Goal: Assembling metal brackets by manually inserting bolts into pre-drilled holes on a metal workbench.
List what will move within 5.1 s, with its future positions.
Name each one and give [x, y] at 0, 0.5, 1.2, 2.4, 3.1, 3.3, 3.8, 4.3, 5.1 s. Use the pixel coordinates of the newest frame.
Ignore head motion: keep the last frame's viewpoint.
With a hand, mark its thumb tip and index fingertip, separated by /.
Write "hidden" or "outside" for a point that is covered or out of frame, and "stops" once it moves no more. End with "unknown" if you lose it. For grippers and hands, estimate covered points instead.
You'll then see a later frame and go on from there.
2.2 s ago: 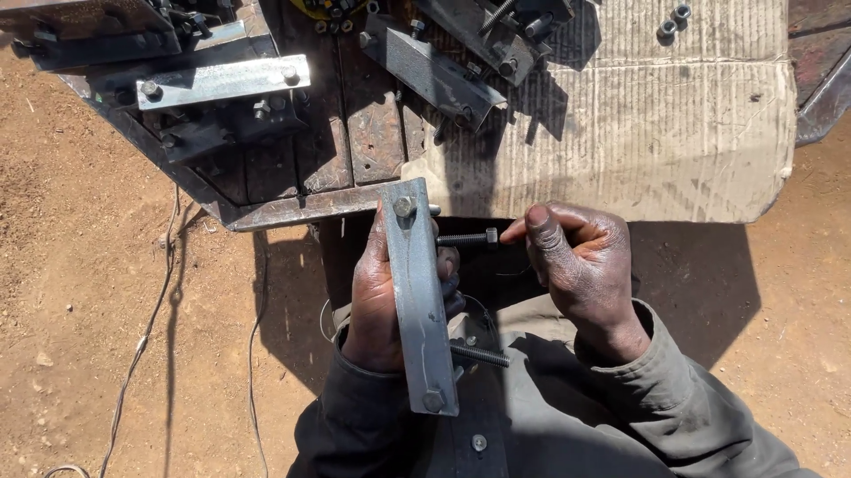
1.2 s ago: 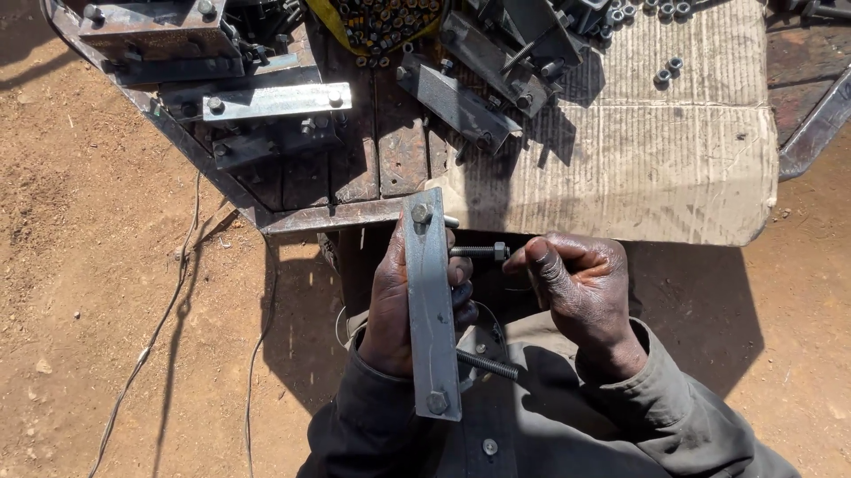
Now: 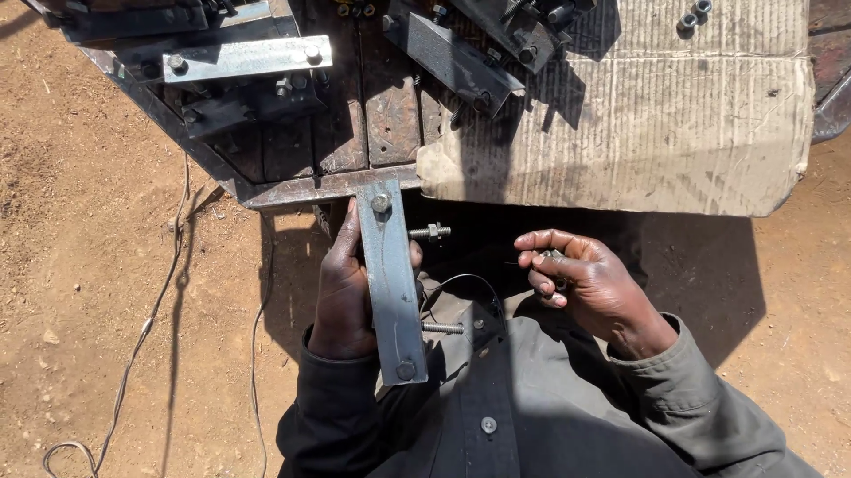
steel angle bracket with bolts: [392, 283] [401, 287] [393, 272] [379, 275] [406, 265] [413, 266] [416, 273] [449, 297] [458, 306]
steel hex nut: [433, 231] [443, 232] [410, 210] [411, 211] [438, 200] [452, 202] [443, 200] [438, 209] [448, 215]
steel hex nut: hidden hidden [478, 293] [462, 308] [470, 270] [462, 280] [443, 288] [434, 298] [446, 301]
steel hex nut: hidden hidden hidden hidden hidden hidden [536, 204] [509, 215] [515, 220]
left hand: [357, 205]/[401, 225] [359, 206]/[413, 226] [322, 206]/[397, 225] [314, 205]/[374, 220] [439, 226]/[401, 208] [436, 250]/[431, 215] [417, 250]/[392, 172] [451, 285]/[464, 195] [470, 298]/[470, 203]
right hand: [536, 262]/[520, 245] [528, 234]/[506, 231] [468, 293]/[471, 281] [503, 279]/[478, 290] [429, 345]/[437, 338] [531, 225]/[525, 228] [551, 186]/[516, 217] [506, 226]/[504, 207] [520, 222]/[518, 221]

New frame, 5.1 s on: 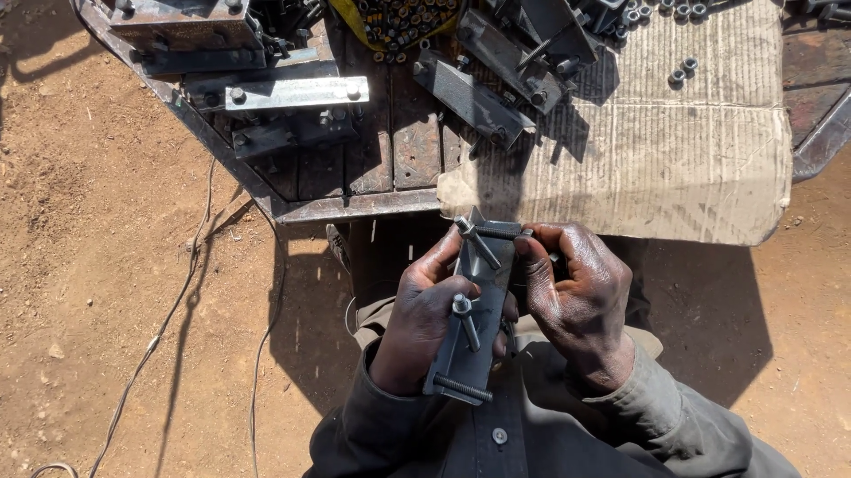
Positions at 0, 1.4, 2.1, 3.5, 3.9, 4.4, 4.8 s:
steel angle bracket with bolts: [472, 309] [452, 310] [430, 278] [422, 276] stops
steel hex nut: [465, 228] [451, 221] [396, 214] [380, 197] [372, 194] [384, 198] [383, 196]
steel hex nut: [461, 305] [431, 299] [406, 259] [420, 256] [428, 264] stops
steel hex nut: [524, 235] [504, 235] [418, 213] [409, 199] [402, 196] [413, 202] [413, 201]
steel hex nut: hidden hidden [540, 243] hidden [468, 319] stops
left hand: [483, 301]/[484, 220] [468, 283]/[467, 209] [417, 245]/[423, 224] [400, 247]/[383, 202] [394, 247]/[362, 199] [399, 247]/[396, 203] [398, 247]/[393, 205]
right hand: [528, 236]/[526, 236] [525, 238]/[513, 256] [542, 229]/[523, 208] [461, 309]/[467, 312] [461, 331]/[464, 314] [455, 341]/[459, 316] [455, 338]/[455, 295]

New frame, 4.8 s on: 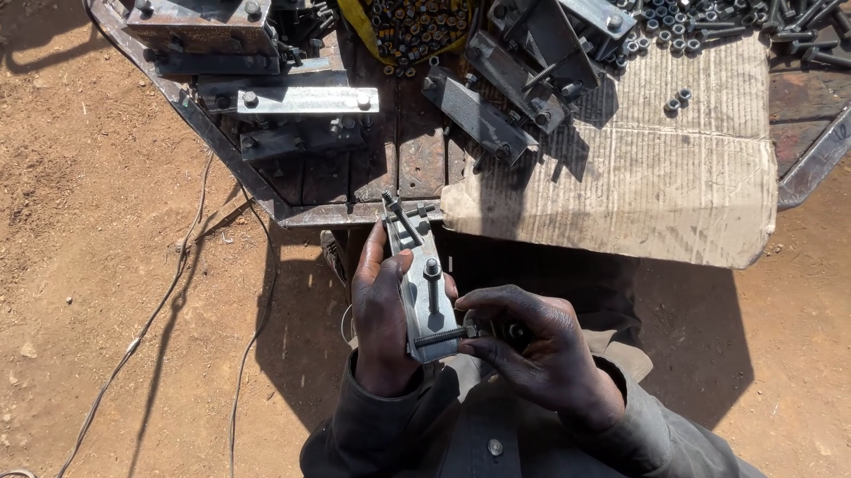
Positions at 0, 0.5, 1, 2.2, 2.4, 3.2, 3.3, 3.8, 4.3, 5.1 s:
steel angle bracket with bolts: [425, 284] [432, 283] [422, 282] [422, 282] [421, 282] [421, 284] [423, 283] [174, 45] [210, 40] [210, 41]
steel hex nut: [432, 270] [450, 277] [431, 269] [431, 265] [430, 265] [433, 268] [436, 269] hidden hidden hidden
steel hex nut: [471, 331] [470, 327] [470, 325] [462, 323] [461, 324] [454, 327] [459, 328] hidden hidden hidden
left hand: [406, 254]/[401, 213] [418, 260]/[387, 214] [405, 255]/[405, 216] [404, 252]/[404, 217] [404, 252]/[405, 220] [407, 258]/[401, 214] [407, 254]/[402, 218] [169, 2]/outside [233, 49]/[202, 35] [477, 365]/[491, 352]
right hand: [462, 344]/[463, 302] [469, 312]/[478, 336] [485, 307]/[483, 348] [475, 312]/[497, 247] [493, 289]/[497, 264] [463, 342]/[475, 258] [461, 333]/[458, 315] [475, 319]/[472, 315] [471, 315]/[471, 316] [514, 351]/[509, 336]

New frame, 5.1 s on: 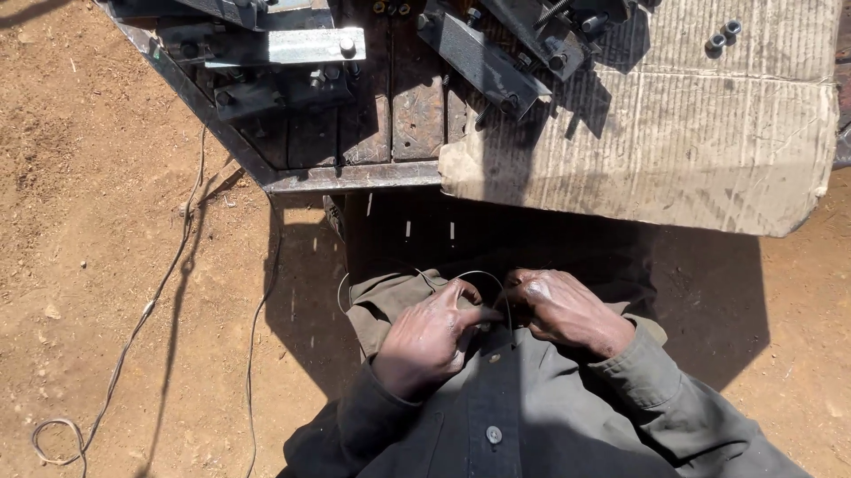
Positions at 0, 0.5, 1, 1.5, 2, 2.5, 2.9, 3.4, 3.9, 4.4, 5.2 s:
steel angle bracket with bolts: [481, 64] [481, 64] [481, 64] [481, 64] [481, 64] [481, 64] [483, 57] [469, 79] [427, 171] [435, 225] [499, 265]
handful of steel hex nuts: [723, 37] [723, 37] [723, 37] [723, 37] [723, 37] [723, 37] [733, 32] [747, 44] [766, 60] [627, 164] hidden
left hand: [482, 336]/[497, 322] [467, 341]/[471, 330] [481, 299]/[485, 302] [476, 291]/[482, 288] [479, 289]/[491, 283] [430, 238]/[435, 238] [461, 54]/[440, 50] [465, 68]/[449, 55] [415, 148]/[409, 126] [419, 111]/[441, 133] [486, 171]/[516, 171]
right hand: [522, 320]/[517, 303] [516, 328]/[521, 331] [515, 332]/[526, 338] [516, 334]/[502, 326] [514, 312]/[514, 309] [728, 69]/[749, 72] [709, 39]/[737, 33] [706, 11]/[753, 18] [790, 24]/[725, 27] [636, 101]/[596, 132] [543, 167]/[532, 199]

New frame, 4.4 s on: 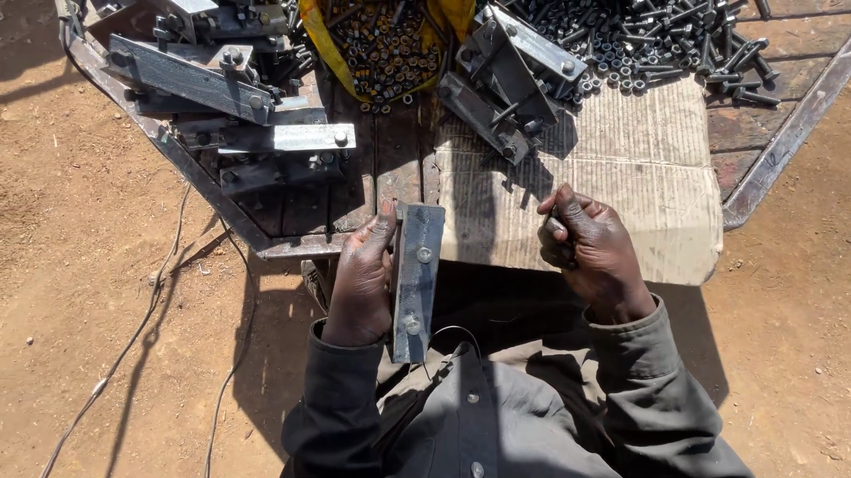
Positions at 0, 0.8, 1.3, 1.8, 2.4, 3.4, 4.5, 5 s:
steel angle bracket with bolts: [416, 283] [472, 316] [462, 312] [463, 313] [464, 319] [439, 310] [435, 312] [427, 312]
handful of steel hex nuts: [556, 232] hidden hidden hidden hidden hidden [514, 293] hidden
steel hex nut: hidden hidden [487, 237] [488, 241] [494, 256] [449, 219] [438, 221] [430, 218]
left hand: [403, 193]/[420, 210] [457, 239]/[480, 238] [438, 229]/[461, 230] [439, 229]/[463, 232] [449, 235]/[472, 239] [447, 248]/[459, 233] [446, 259]/[454, 238] [434, 257]/[442, 232]
right hand: [565, 186]/[540, 208] [501, 234]/[495, 260] [521, 232]/[501, 236] [508, 239]/[490, 238] [506, 244]/[496, 272] [479, 264]/[472, 254] [510, 239]/[479, 253] [494, 250]/[483, 296]

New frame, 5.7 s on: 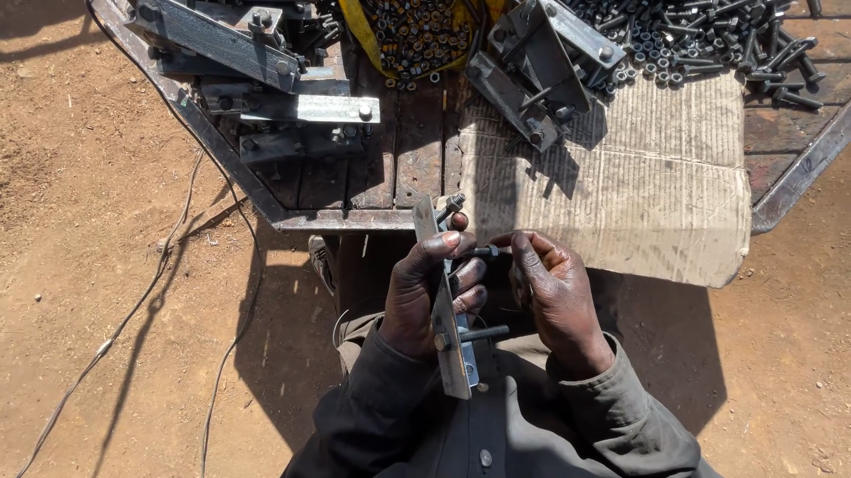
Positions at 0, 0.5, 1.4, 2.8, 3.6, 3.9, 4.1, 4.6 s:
steel angle bracket with bolts: [444, 297] [434, 285] [457, 249] [413, 253] stops
steel hex nut: [455, 203] [434, 204] hidden [408, 193] [408, 187] [407, 196] [411, 198] [414, 190]
steel hex nut: [493, 251] [467, 244] hidden hidden [435, 227] stops
steel hex nut: hidden hidden hidden [478, 288] [472, 299] [470, 305] stops
left hand: [458, 241]/[465, 218] [441, 225]/[445, 215] [467, 231]/[431, 232] [403, 253]/[425, 252] [401, 248]/[419, 254] [411, 250]/[410, 263] [411, 251]/[412, 251] [423, 249]/[419, 252]
right hand: [517, 234]/[498, 253] [474, 297]/[487, 321] [481, 291]/[474, 279] [462, 306]/[465, 279] [482, 290]/[469, 292] [489, 280]/[482, 309] [491, 282]/[486, 314] [467, 298]/[460, 308]

